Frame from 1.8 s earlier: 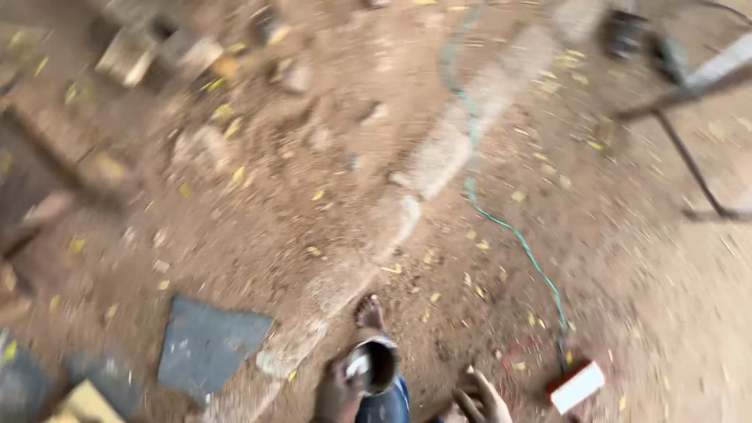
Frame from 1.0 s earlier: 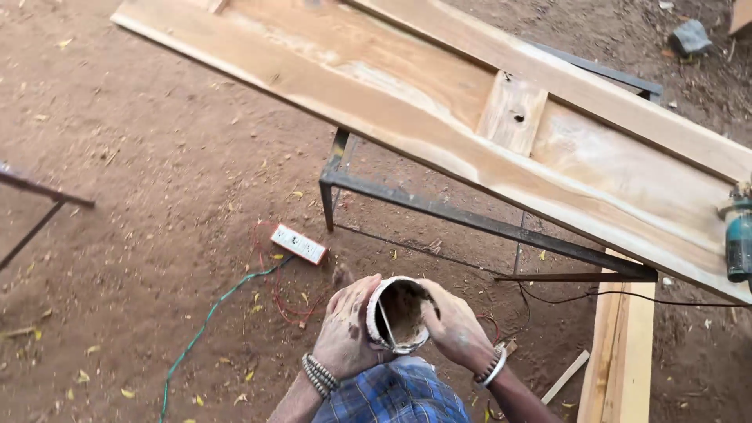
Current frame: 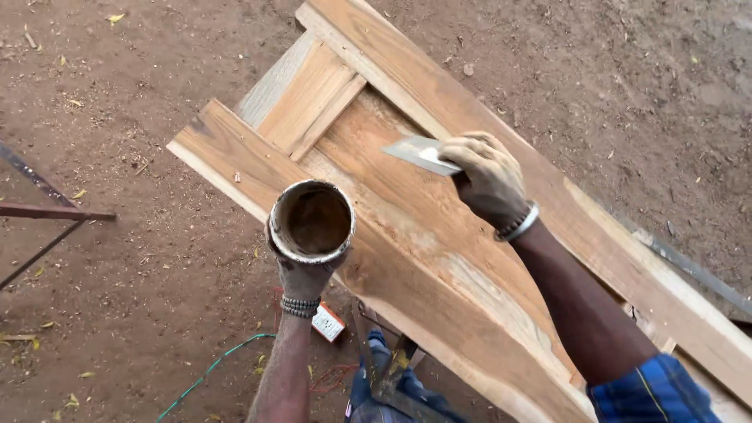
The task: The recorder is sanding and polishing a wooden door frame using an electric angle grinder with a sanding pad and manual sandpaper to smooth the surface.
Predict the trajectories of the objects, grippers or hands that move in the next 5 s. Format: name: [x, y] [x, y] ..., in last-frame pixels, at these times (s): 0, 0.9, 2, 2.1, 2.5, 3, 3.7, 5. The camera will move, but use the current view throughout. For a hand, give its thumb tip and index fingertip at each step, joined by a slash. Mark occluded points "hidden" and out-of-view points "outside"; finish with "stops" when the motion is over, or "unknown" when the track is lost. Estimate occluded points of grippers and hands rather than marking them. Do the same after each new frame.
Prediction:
paint-stained open can: [311, 226] [325, 239] [325, 232] stops
brown rectangular scraper sheet: [423, 155] [439, 151] [497, 316] [504, 333] [542, 379] [545, 374] [523, 327] [497, 310]
left hand: [350, 250]/[287, 211] [348, 246]/[305, 214] [494, 358]/[475, 326] [514, 356]/[502, 341] [555, 398]/[547, 381] [558, 394]/[552, 379] [517, 327]/[513, 311] [517, 339]/[506, 340]
right hand: [447, 165]/[441, 155] [460, 151]/[434, 151] [538, 348]/[523, 323] [544, 369]/[529, 342] [580, 413]/[568, 383] [584, 402]/[571, 381] [521, 323]/[518, 318] [516, 339]/[499, 323]

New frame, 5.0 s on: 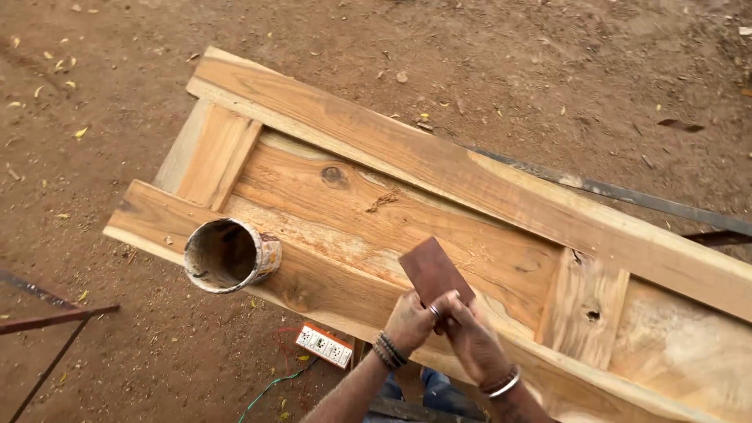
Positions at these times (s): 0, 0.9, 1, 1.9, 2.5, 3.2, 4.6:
paint-stained open can: [233, 255] [195, 240] [205, 246] [198, 249] [192, 245] [185, 243] [182, 250]
brown rectangular scraper sheet: [436, 274] [287, 194] [307, 207] [267, 142] [419, 179] [384, 182] [480, 232]
small brown scraper fragment: [680, 125] [522, 135] stops
left hand: [449, 293]/[450, 299] [272, 253]/[227, 244] [276, 256]/[226, 247] [271, 258]/[227, 250] [265, 255]/[231, 245] [252, 253]/[214, 245] [238, 252]/[194, 261]
right hand: [461, 296]/[451, 287] [295, 185]/[298, 195] [305, 190]/[314, 201] [284, 134]/[263, 141] [430, 183]/[423, 178] [402, 185]/[392, 174] [496, 239]/[496, 234]

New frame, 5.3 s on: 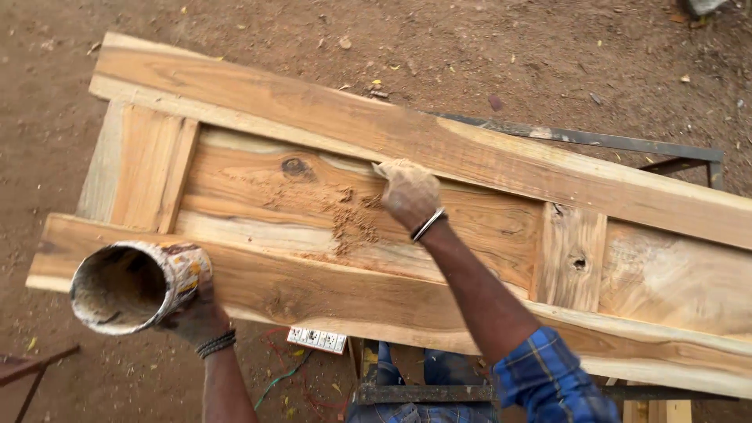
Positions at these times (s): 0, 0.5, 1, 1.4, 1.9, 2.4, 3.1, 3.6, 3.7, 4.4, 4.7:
paint-stained open can: [141, 284] [139, 288] [132, 282] [128, 284] [122, 284] [117, 289] [121, 290] [124, 284] [127, 285] [139, 279] [136, 281]
brown rectangular scraper sheet: [381, 170] [293, 174] [215, 199] [361, 254] [427, 327] [365, 314] [362, 216] [228, 177] [223, 181] [393, 209] [479, 203]
left hand: [206, 277]/[151, 295] [225, 275]/[169, 280] [224, 268]/[152, 291] [220, 270]/[150, 293] [204, 267]/[140, 299] [200, 267]/[139, 294] [201, 272]/[142, 299] [212, 270]/[146, 299] [214, 270]/[144, 300] [219, 270]/[145, 294] [218, 302]/[150, 322]
right hand: [392, 185]/[384, 177] [299, 178]/[299, 186] [222, 206]/[212, 204] [370, 244]/[352, 259] [427, 310]/[426, 319] [368, 304]/[363, 302] [380, 212]/[361, 212] [247, 169]/[227, 178] [241, 167]/[224, 177] [398, 215]/[398, 200] [485, 198]/[485, 189]

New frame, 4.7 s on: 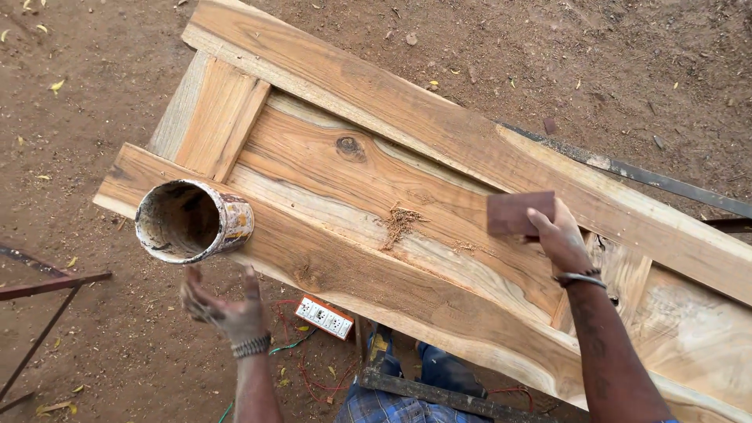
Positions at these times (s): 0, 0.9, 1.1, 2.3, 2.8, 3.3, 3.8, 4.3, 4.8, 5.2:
brown rectangular scraper sheet: [521, 214] [437, 234] [422, 230] [399, 144] [406, 201] [400, 231] [395, 216] [172, 180] [505, 247] [514, 284]
left hand: [253, 263]/[188, 270] [425, 219]/[419, 183] [352, 244]/[350, 202] [284, 300]/[230, 288] [336, 273]/[322, 252] [338, 266]/[327, 247] [332, 266]/[325, 248] [334, 263]/[331, 244] [334, 261]/[331, 245] [324, 260]/[317, 243]
right hand: [529, 210]/[529, 202] [438, 232]/[435, 227] [438, 229]/[434, 224] [405, 138]/[411, 118] [417, 192]/[416, 171] [408, 219]/[403, 204] [405, 202]/[398, 194] [193, 165]/[181, 143] [510, 247]/[510, 231] [516, 282]/[513, 275]

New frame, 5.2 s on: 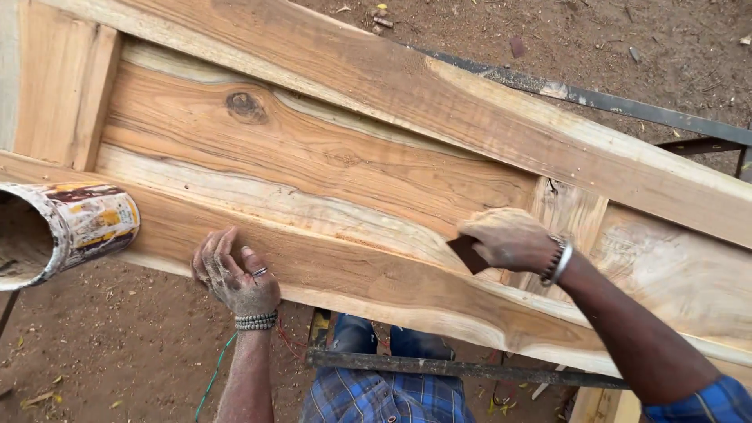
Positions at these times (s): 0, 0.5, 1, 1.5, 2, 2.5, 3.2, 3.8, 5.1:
brown rectangular scraper sheet: [470, 253] [402, 193] [503, 264] [445, 250] [384, 235] [363, 213] [292, 208] [336, 174] [351, 194]
left hand: [248, 250]/[238, 231] [244, 253]/[236, 236] [243, 257]/[234, 240] [252, 254]/[250, 238] [252, 250]/[250, 236] [251, 251]/[251, 237] [246, 254]/[244, 239] [250, 253]/[248, 237] [160, 229]/[44, 223]
right hand: [471, 251]/[470, 243] [416, 196]/[424, 190] [503, 268]/[515, 249] [349, 235]/[353, 229] [393, 225]/[393, 227] [359, 216]/[366, 209] [306, 218]/[294, 221] [342, 180]/[348, 159] [354, 189]/[356, 175]

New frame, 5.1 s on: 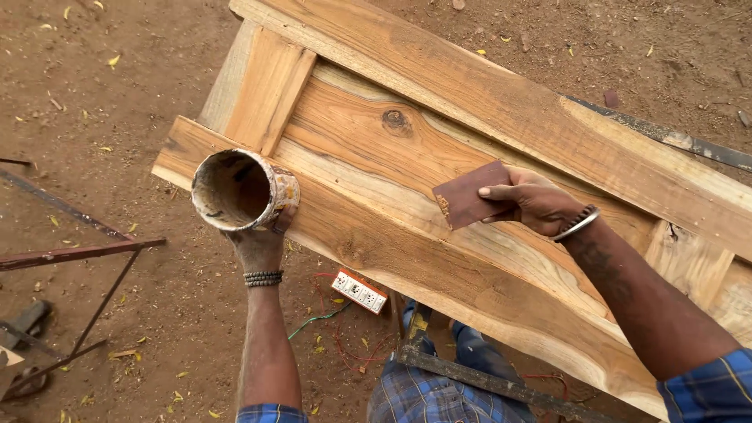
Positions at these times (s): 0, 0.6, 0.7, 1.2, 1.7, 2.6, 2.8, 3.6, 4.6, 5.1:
paint-stained open can: [244, 192] [483, 215] [497, 229] [523, 224] [558, 228] [574, 233] [576, 236] [569, 233] [571, 226] [586, 225]
brown rectangular scraper sheet: [475, 195] [546, 211] [605, 249] [748, 359] [685, 249] [679, 245] [654, 298] [645, 272] [678, 266] [644, 291]
left hand: [298, 212]/[219, 196] [461, 246]/[436, 179] [473, 261]/[453, 193] [516, 245]/[476, 200] [542, 249]/[503, 199] [550, 252]/[515, 199] [553, 252]/[517, 198] [550, 252]/[513, 199] [552, 249]/[514, 199] [561, 250]/[522, 202]
right hand: [482, 190]/[478, 180] [555, 233]/[559, 211] [620, 267]/[622, 238] [742, 361]/[744, 342] [691, 265]/[689, 250] [688, 258]/[679, 244] [671, 304]/[655, 294] [661, 283]/[650, 272] [698, 272]/[692, 238] [663, 295]/[644, 265]

